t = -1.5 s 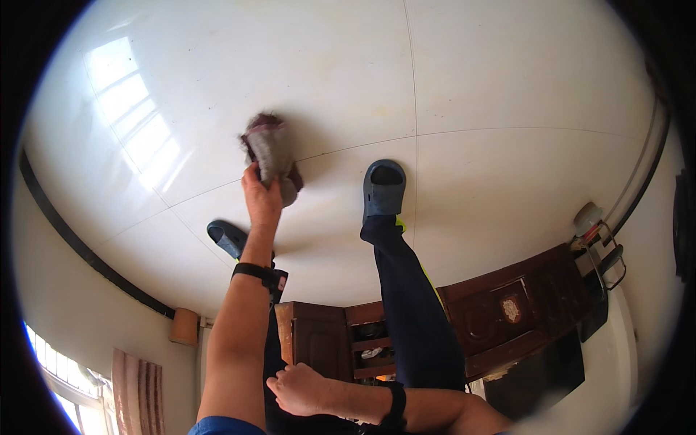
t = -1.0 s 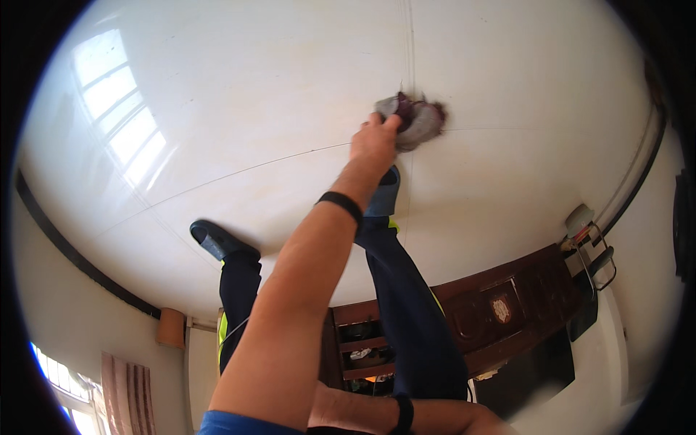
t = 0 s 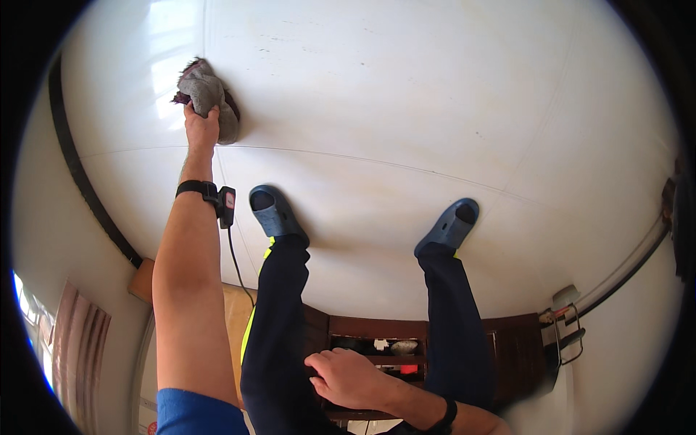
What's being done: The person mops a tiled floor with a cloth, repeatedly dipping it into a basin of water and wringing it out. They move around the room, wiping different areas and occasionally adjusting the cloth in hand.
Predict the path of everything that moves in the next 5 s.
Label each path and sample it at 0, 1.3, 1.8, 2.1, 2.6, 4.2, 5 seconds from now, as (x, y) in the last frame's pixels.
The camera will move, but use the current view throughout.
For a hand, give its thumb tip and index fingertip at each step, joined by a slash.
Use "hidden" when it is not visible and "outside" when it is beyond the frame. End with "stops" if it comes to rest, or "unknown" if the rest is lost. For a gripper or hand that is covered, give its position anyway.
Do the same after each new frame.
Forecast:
gray and maroon cleaning cloth: (207, 99) (480, 140) (476, 161) (562, 193) (495, 163) (170, 34) (130, 20)
left hand: (218, 105)/(197, 99) (468, 163)/(469, 136) (467, 186)/(471, 170) (538, 199)/(552, 182) (473, 203)/(480, 157) (150, 46)/(144, 40) (113, 35)/(109, 34)
right hand: (314, 380)/(312, 366) (338, 416)/(340, 405) (351, 423)/(351, 414) (337, 418)/(336, 407) (347, 341)/(343, 333) (177, 321)/(174, 241) unknown

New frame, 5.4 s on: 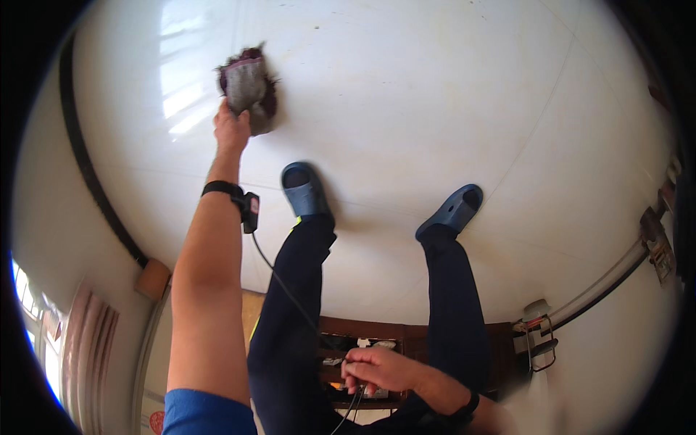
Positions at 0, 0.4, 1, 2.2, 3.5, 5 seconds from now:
gray and maroon cleaning cloth: (248, 90) (284, 87) (451, 135) (500, 160) (241, 94) (556, 145)
left hand: (246, 106)/(224, 94) (298, 105)/(272, 94) (442, 155)/(431, 128) (483, 179)/(486, 152) (241, 108)/(224, 99) (533, 156)/(544, 142)
right hand: (347, 365)/(347, 378) (378, 368)/(367, 371) (501, 286)/(492, 279) (535, 281)/(535, 276) (444, 262)/(439, 256) (408, 308)/(416, 307)

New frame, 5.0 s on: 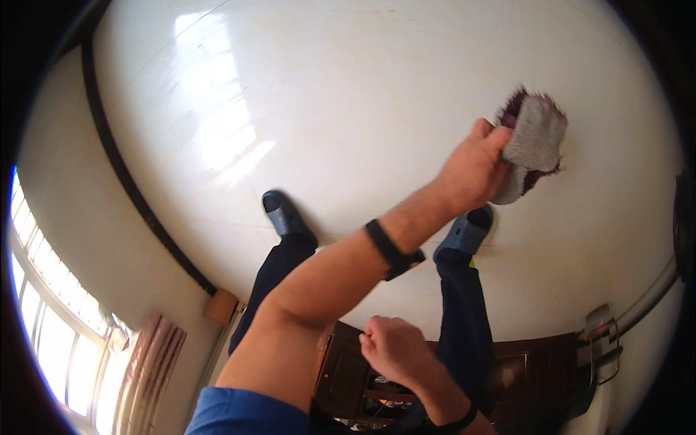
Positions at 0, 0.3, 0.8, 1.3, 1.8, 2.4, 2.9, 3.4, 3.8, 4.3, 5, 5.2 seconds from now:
gray and maroon cleaning cloth: (530, 144) (247, 129) (222, 124) (362, 66) (553, 123) (407, 165) (494, 178) (529, 212) (260, 301) (192, 402) hidden hidden
left hand: (502, 166)/(510, 145) (243, 148)/(234, 135) (236, 127)/(209, 116) (366, 92)/(369, 66) (541, 139)/(553, 122) (382, 183)/(397, 160) (477, 193)/(494, 185) (479, 233)/(517, 207) (253, 315)/(243, 280) outside/(174, 370) unknown
right hand: (364, 337)/(374, 337) (344, 321)/(348, 320) (341, 315)/(343, 311) (349, 340)/(353, 336) (363, 358)/(371, 352) (339, 353)/(346, 346) (356, 355)/(358, 350) (361, 341)/(362, 338) (350, 377)/(359, 353) (186, 430)/(217, 394) unknown

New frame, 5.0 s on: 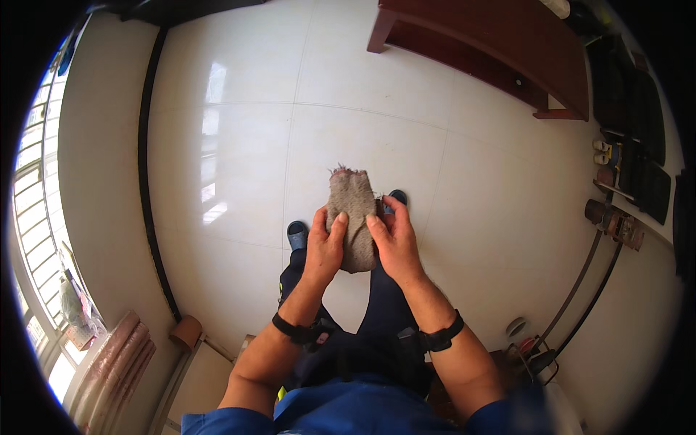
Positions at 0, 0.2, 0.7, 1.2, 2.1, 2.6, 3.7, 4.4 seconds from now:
gray and maroon cleaning cloth: (352, 217) (377, 208) (382, 184) (292, 148) (284, 133) (386, 145) (328, 130) (363, 115)
left hand: (342, 215)/(340, 204) (368, 205)/(364, 198) (368, 182)/(371, 179) (322, 223)/(320, 220) (325, 212)/(328, 211) (342, 211)/(344, 204) (347, 214)/(347, 207) (347, 206)/(346, 199)
right hand: (369, 218)/(382, 200) (398, 211)/(413, 185) (381, 202)/(399, 162) (292, 147)/(302, 125) (282, 147)/(275, 136) (380, 159)/(378, 144) (324, 142)/(322, 130) (372, 131)/(364, 119)

